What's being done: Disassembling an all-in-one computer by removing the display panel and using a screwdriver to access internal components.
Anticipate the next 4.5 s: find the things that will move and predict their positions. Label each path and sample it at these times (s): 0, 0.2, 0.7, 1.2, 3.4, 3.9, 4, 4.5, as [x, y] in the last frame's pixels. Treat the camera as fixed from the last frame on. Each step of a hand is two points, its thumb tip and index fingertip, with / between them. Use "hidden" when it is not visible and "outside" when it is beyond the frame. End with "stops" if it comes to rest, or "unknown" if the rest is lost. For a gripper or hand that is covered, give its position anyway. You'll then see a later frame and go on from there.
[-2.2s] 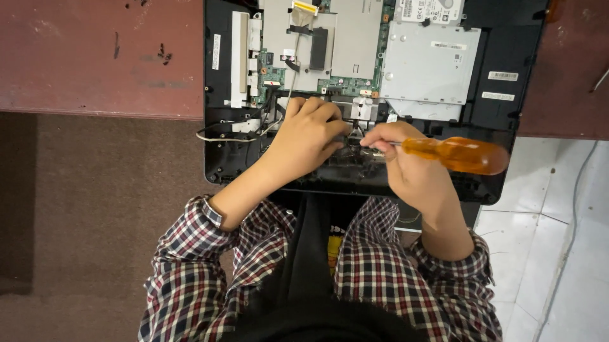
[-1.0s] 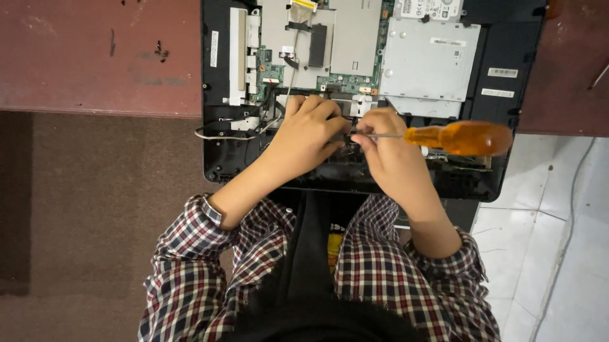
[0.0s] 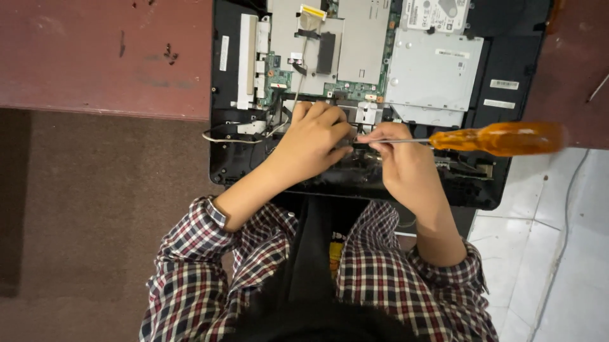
long orange-handled screwdriver: [452, 141] [472, 147] [495, 144] [551, 151] [535, 219] [385, 152] [385, 154] [384, 149]
left hand: [346, 151]/[343, 136] [349, 147]/[346, 139] [347, 145]/[346, 140] [354, 156]/[345, 152] outside [310, 204]/[317, 200] [313, 202]/[320, 199] [317, 201]/[321, 196]
right hand: [375, 145]/[371, 138] [384, 144]/[380, 139] [388, 138]/[391, 135] [396, 145]/[390, 143] [500, 150]/[482, 140] [317, 144]/[312, 143] stops

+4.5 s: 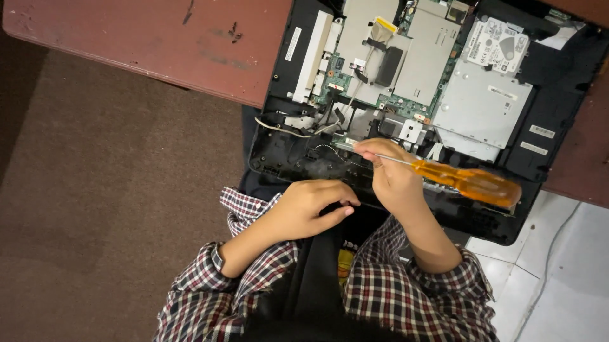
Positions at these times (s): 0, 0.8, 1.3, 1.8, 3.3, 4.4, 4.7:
long orange-handled screwdriver: [428, 170] [373, 181] [397, 152] [369, 152] [373, 151] [413, 153] [426, 155]
left hand: [353, 208]/[357, 204] [367, 182]/[386, 132] [386, 203]/[417, 138] [399, 173]/[393, 143] [392, 181]/[396, 137] [330, 144]/[335, 136] [329, 133]/[333, 133]
right hand: [364, 150]/[357, 152] [352, 163]/[342, 144] [359, 157]/[357, 159] [347, 162]/[348, 155] [347, 158]/[347, 164] [358, 149]/[354, 144] [368, 147]/[362, 144]

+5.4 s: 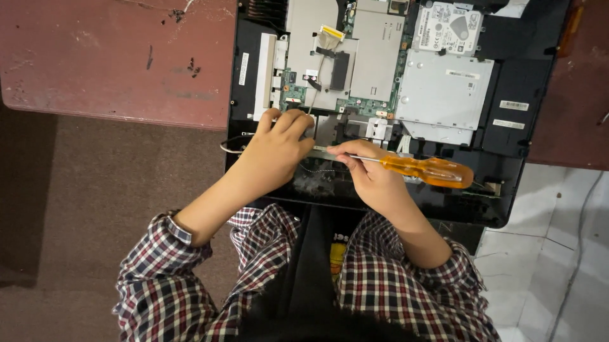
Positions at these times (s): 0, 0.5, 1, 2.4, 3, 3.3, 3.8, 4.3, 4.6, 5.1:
long orange-handled screwdriver: [398, 164] [436, 163] [394, 168] outside outside outside [515, 202] [481, 183] [484, 208] [426, 210]
narrow green circuit board: [319, 152] [319, 152] [319, 152] [319, 152] [319, 152] [319, 152] [319, 152] [332, 153] [328, 149] [279, 111]
left hand: [302, 153]/[305, 147] [326, 157]/[323, 156] [376, 176]/[374, 178] [299, 184]/[302, 171] [239, 142]/[231, 118] [240, 146]/[222, 115] [315, 155]/[322, 132] [321, 158]/[320, 145] [325, 155]/[321, 142] [277, 122]/[303, 109]
right hand: [337, 154]/[331, 150] [362, 160]/[352, 155] [383, 180]/[380, 172] [583, 120]/[576, 109] [594, 126]/[592, 115] outside/[599, 125] [479, 195]/[470, 209] [443, 187]/[427, 192] [441, 193]/[425, 186] [411, 181]/[402, 174]

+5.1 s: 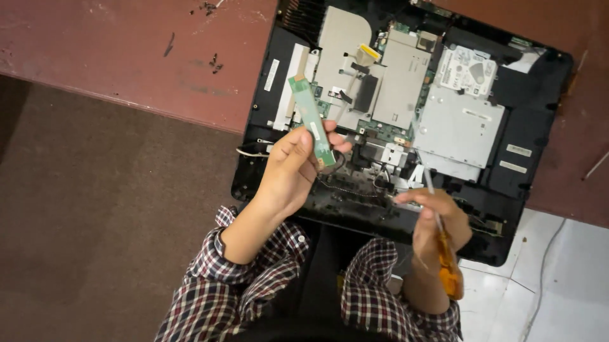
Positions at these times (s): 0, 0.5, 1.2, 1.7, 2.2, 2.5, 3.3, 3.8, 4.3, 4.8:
long orange-handled screwdriver: [443, 242] [365, 212] [380, 227] [362, 210] [386, 255] [403, 240] [431, 235] [571, 208] [562, 195] [564, 312]
narrow green circuit board: [312, 122] [333, 154] [283, 126] [284, 168] [350, 196] [390, 186] [410, 190] [607, 182] [579, 170] [579, 170]
left hand: [308, 133]/[334, 124] [328, 153]/[350, 167] [287, 138]/[292, 148] [297, 165]/[317, 165] [352, 189]/[362, 191] [379, 177]/[387, 173] [370, 191]/[343, 150] [383, 157]/[367, 115] [419, 124]/[403, 87] [292, 139]/[279, 109]
right hand: [430, 210]/[419, 203] [339, 182]/[350, 171] [363, 189]/[362, 187] [359, 182]/[367, 186] [334, 240]/[349, 210] [385, 200]/[395, 188] [430, 205]/[440, 197] [600, 200]/outside [571, 176]/[602, 178] [596, 226]/[592, 211]

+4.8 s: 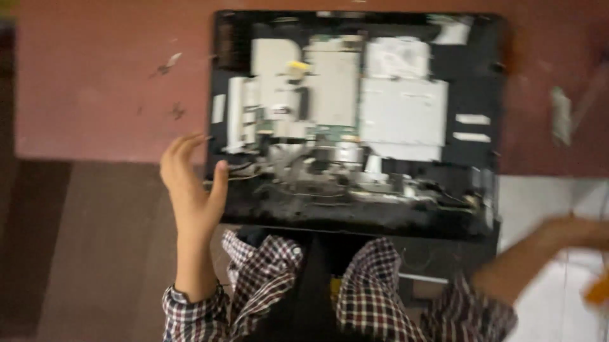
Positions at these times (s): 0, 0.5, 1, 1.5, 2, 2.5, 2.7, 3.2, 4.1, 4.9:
long orange-handled screwdriver: [598, 290] [387, 176] [358, 153] [333, 143] [332, 139] [330, 146] [337, 144] [346, 135] [355, 85] [373, 92]
grey display cable with yellow connector: [293, 128] [293, 128] [258, 117] [226, 107] [238, 104] [217, 107] stops
left hand: [221, 163]/[198, 141] [233, 164]/[230, 144] [225, 162]/[224, 155] [238, 124]/[218, 116] [232, 117]/[218, 105] [262, 157]/[257, 160] [258, 158]/[255, 163] [273, 176]/[255, 176] [290, 69]/[296, 58] [309, 106]/[307, 93]
right hand: [607, 183]/[600, 168] [360, 148]/[341, 125] [328, 159]/[348, 112] [323, 147]/[324, 126] [318, 142]/[317, 130] [312, 148]/[310, 135] [318, 147]/[317, 136] [333, 148]/[329, 131] [378, 57]/[418, 4] [401, 86]/[411, 76]

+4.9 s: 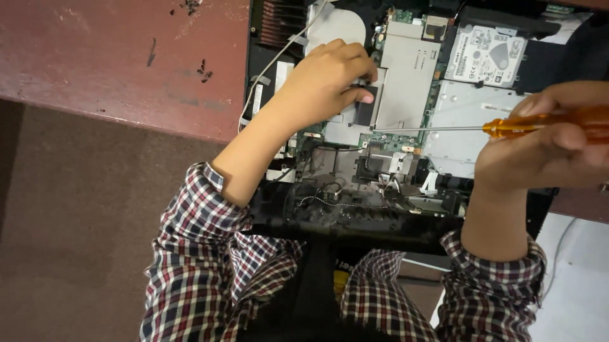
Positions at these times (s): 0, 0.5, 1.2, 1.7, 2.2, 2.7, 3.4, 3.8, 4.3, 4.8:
long orange-handled screwdriver: [502, 128] [510, 129] [448, 140] [449, 136] [450, 132] [429, 155] [446, 143] [460, 146] [475, 134] [470, 135]
right hand: [576, 151]/[558, 113] [586, 147]/[566, 116] [512, 165]/[500, 135] unknown

